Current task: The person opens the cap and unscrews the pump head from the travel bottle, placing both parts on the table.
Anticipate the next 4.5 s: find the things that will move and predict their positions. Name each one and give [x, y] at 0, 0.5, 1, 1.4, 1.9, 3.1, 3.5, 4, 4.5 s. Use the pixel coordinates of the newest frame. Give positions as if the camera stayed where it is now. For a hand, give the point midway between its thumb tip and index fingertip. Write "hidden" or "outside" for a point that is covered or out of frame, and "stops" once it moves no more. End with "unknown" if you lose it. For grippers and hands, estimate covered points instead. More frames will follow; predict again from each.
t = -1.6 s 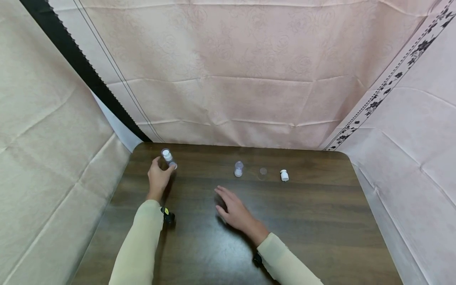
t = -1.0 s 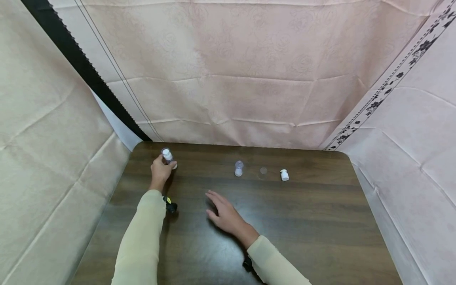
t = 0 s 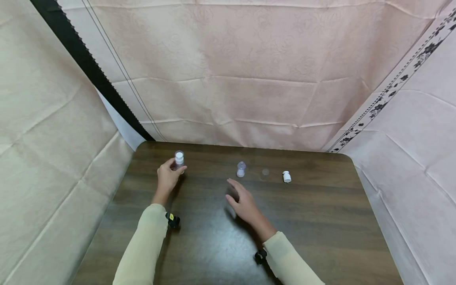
clear plastic travel bottle: [180, 166] [189, 169] [202, 174] [214, 179] [232, 186] [246, 195] [248, 198] [236, 194] [234, 195]
clear plastic cap: [179, 156] [192, 160] [212, 167] [227, 174] [244, 186] [260, 195] [262, 198] [269, 195] [273, 192]
white pump head: [180, 158] [191, 161] [211, 167] [226, 175] [242, 186] [258, 195] [259, 198] [248, 192] [245, 191]
left hand: [181, 163] [192, 166] [207, 172] [219, 178] [232, 185] [246, 192] [248, 196] [238, 194] [237, 194]
right hand: [225, 187] [235, 185] [245, 183] [252, 182] [252, 184] [254, 194] [257, 197] [266, 194] [268, 191]

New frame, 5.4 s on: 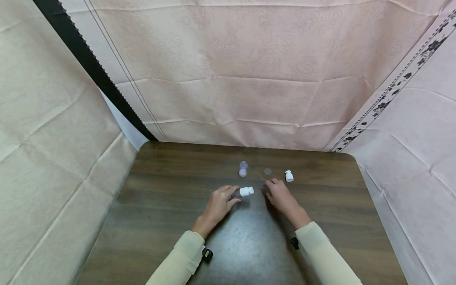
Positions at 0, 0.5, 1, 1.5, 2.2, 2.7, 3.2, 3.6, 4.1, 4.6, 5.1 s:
clear plastic travel bottle: [236, 194] [235, 195] [237, 196] [242, 196] [250, 199] stops
white pump head: [246, 191] [246, 192] [249, 192] [253, 193] [260, 199] stops
left hand: [238, 194] [238, 194] [241, 195] [244, 196] [249, 198] [251, 199] stops
right hand: [264, 190] [262, 189] [264, 190] [265, 193] [260, 195] [259, 198] [260, 201] [260, 198] [259, 198] [259, 198] [262, 193]

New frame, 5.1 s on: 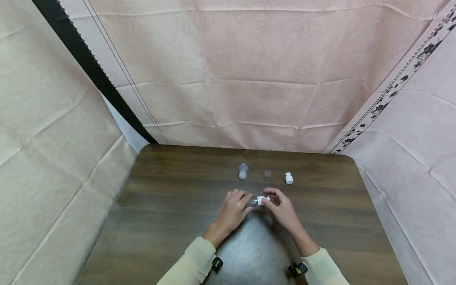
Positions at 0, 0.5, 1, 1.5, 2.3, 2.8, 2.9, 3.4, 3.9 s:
white pump head: [263, 200] [262, 201] [263, 199] [263, 200] [265, 198] [266, 199] [266, 198] [264, 195] [274, 190]
right hand: [261, 195] [260, 198] [260, 197] [262, 195] [260, 198] [263, 197] [263, 197] [262, 195] [273, 190]

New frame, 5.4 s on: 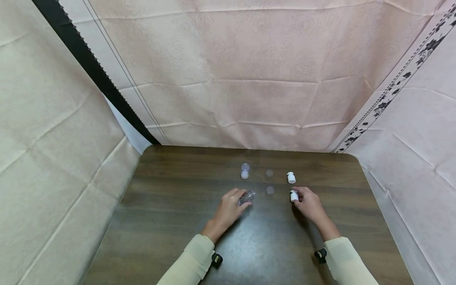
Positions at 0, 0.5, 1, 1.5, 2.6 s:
left hand: [248, 198] [248, 198] [248, 197] [246, 190] [246, 188]

